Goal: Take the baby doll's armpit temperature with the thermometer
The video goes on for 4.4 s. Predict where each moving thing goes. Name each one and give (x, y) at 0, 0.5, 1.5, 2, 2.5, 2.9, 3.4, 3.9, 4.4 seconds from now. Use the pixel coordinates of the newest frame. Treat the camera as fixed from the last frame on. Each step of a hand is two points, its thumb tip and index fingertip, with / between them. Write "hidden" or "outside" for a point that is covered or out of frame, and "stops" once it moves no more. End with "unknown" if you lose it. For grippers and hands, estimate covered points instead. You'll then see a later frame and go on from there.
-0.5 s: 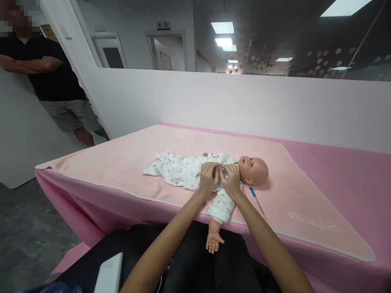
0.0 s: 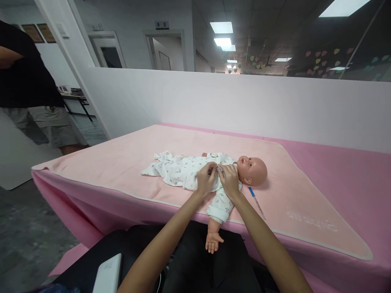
left hand: (216, 167)/(217, 167) (216, 168)/(214, 168) (214, 170)/(214, 173) (212, 170)/(214, 171) (205, 172)/(206, 172) (202, 167)/(204, 170) stops
right hand: (219, 169)/(217, 167) (218, 169)/(217, 168) (220, 169)/(218, 167) (223, 169)/(218, 168) (215, 173)/(208, 169) (206, 171)/(203, 172) stops

